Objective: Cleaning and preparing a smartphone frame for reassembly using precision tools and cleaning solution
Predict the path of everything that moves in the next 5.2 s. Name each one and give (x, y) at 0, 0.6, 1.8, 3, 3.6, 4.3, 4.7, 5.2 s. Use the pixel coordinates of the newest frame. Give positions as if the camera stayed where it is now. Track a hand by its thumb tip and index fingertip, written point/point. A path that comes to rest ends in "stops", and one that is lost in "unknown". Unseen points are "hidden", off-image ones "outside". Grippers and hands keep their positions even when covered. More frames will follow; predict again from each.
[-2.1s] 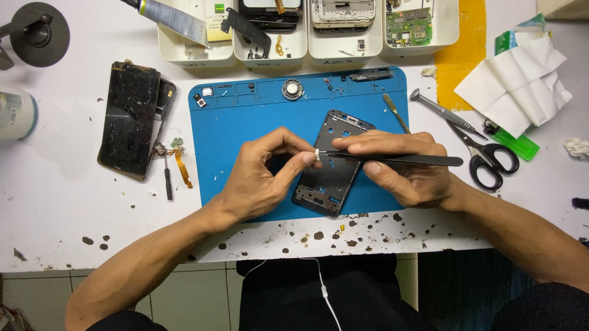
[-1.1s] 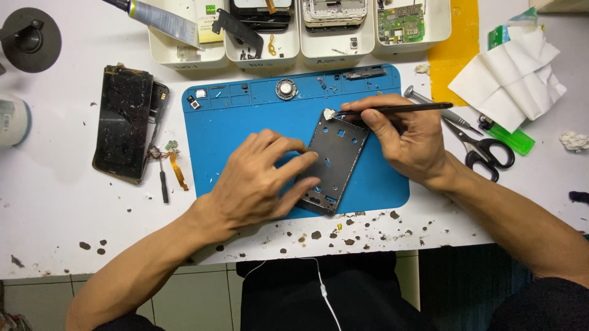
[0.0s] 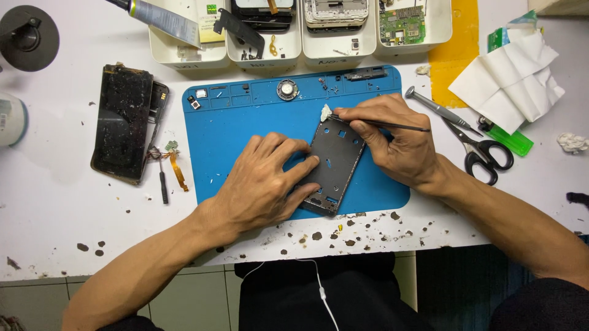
black tweezers: (381, 123) (383, 124) (380, 130) (374, 144) (373, 145) (371, 149) (369, 155) (369, 142)
small white tissue wad: (326, 113) (327, 112) (325, 117) (323, 121) (322, 123) (320, 127) (318, 131) (322, 118)
right hand: (353, 118)/(339, 112) (353, 117)/(345, 112) (354, 121)/(343, 116) (346, 129)/(337, 126) (346, 132)/(337, 131) (345, 136)/(335, 133) (343, 139)/(333, 137) (347, 128)/(338, 125)

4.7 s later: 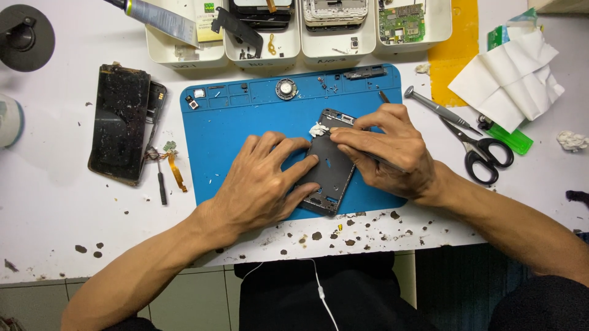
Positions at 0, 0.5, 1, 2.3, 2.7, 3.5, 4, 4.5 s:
black tweezers: (368, 154) (369, 141) (390, 118) (356, 170) (370, 139) (350, 189) (372, 129) (413, 85)
small white tissue wad: (318, 130) (321, 117) (325, 126) (309, 156) (317, 131) (302, 176) (318, 130) (342, 101)
left hand: (315, 182)/(314, 159) (315, 182)/(315, 158) (303, 207)/(304, 211) (319, 211)/(312, 198) (318, 211)/(313, 199) (319, 210)/(314, 197) (319, 212)/(313, 198) (319, 212)/(306, 198)
right hand: (342, 138)/(332, 136) (347, 127)/(337, 124) (361, 119)/(354, 116) (331, 166)/(325, 155) (342, 136)/(337, 126) (327, 186)/(318, 176) (342, 132)/(338, 120) (387, 87)/(371, 85)

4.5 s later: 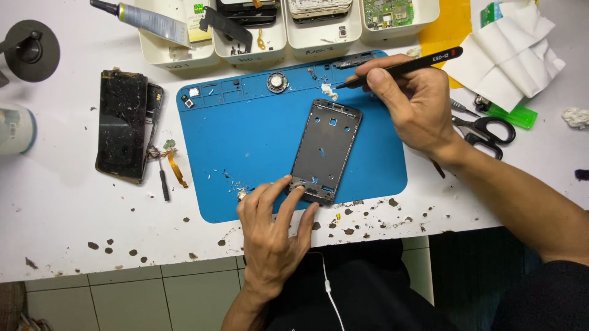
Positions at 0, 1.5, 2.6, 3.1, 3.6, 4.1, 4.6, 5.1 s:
black tweezers: (398, 70) (383, 103) (403, 74) (379, 97) (385, 106) (378, 108) (384, 109) (373, 114)
small white tissue wad: (329, 91) (325, 104) (333, 95) (320, 99) (326, 103) (321, 101) (326, 104) (320, 102)
left hand: (315, 204)/(301, 189) (329, 200)/(308, 182) stops
right hand: (371, 73)/(357, 73) (352, 106)/(346, 98) (371, 82)/(363, 83) (352, 103)/(344, 90) (353, 106)/(347, 96) (349, 109)/(343, 97) (353, 106)/(346, 99) (347, 111)/(339, 100)

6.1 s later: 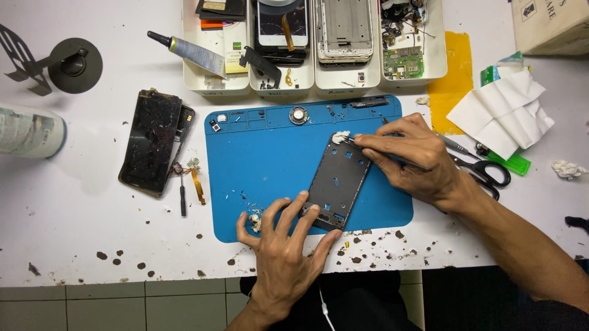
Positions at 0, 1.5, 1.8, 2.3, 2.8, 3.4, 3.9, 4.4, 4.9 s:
black tweezers: (387, 154) (386, 155) (405, 128) (400, 131) (387, 149) (390, 153) (409, 143) (398, 146) (386, 152)
right hand: (365, 149)/(358, 138) (364, 148)/(356, 138) (380, 131)/(371, 126) (373, 130)/(364, 128) (365, 145)/(358, 135) (366, 149)/(358, 138) (381, 141)/(377, 125) (372, 144)/(367, 130) (362, 147)/(355, 137)

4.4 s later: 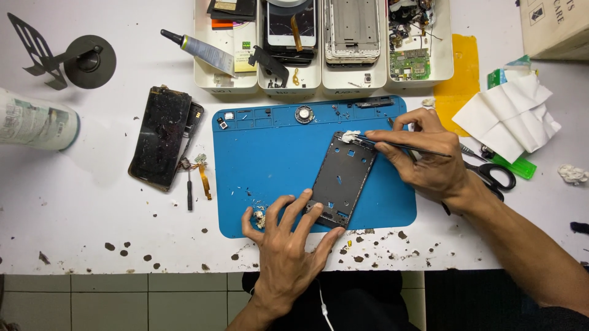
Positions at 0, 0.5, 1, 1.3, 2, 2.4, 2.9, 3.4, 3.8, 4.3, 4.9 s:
black tweezers: (403, 146) (391, 152) (391, 153) (390, 153) (387, 153) (389, 154) (391, 151) (391, 158) (404, 161) (409, 158) (390, 154)
right hand: (377, 144)/(373, 130) (367, 146)/(360, 136) (374, 151)/(368, 140) (366, 149)/(359, 139) (366, 150)/(358, 139) (367, 149)/(359, 140) (370, 146)/(363, 136) (371, 147)/(362, 140) (383, 150)/(373, 144) (385, 152)/(377, 143) (367, 149)/(361, 137)

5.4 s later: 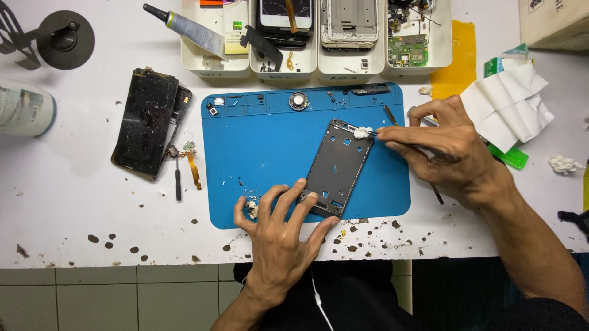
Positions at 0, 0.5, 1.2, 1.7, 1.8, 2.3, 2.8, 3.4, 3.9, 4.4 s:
black smartphone frame: (338, 170) (338, 170) (338, 170) (338, 170) (338, 170) (340, 167) (342, 159) (323, 166) stops
black tweezers: (414, 146) (421, 161) (411, 183) (458, 127) (460, 127) (458, 122) (474, 120) (438, 144) (397, 140) (403, 137)
small white tissue wad: (362, 133) (370, 149) (353, 192) (386, 133) (387, 132) (385, 132) (395, 127) (369, 145) (338, 140) (335, 138)
left hand: (336, 218)/(314, 200) (336, 218)/(314, 201) (337, 218)/(314, 201) (332, 226)/(314, 238) (311, 217)/(297, 227) (356, 199)/(333, 162) (340, 179)/(332, 155) (317, 201)/(306, 156) (294, 162)/(285, 158) (302, 173)/(305, 154)
right hand: (388, 142)/(380, 133) (394, 160)/(388, 148) (384, 194)/(373, 181) (427, 131)/(419, 123) (428, 129)/(420, 122) (429, 123)/(419, 120) (445, 117)/(435, 114) (412, 148)/(401, 136) (370, 141)/(362, 130) (379, 140)/(368, 131)

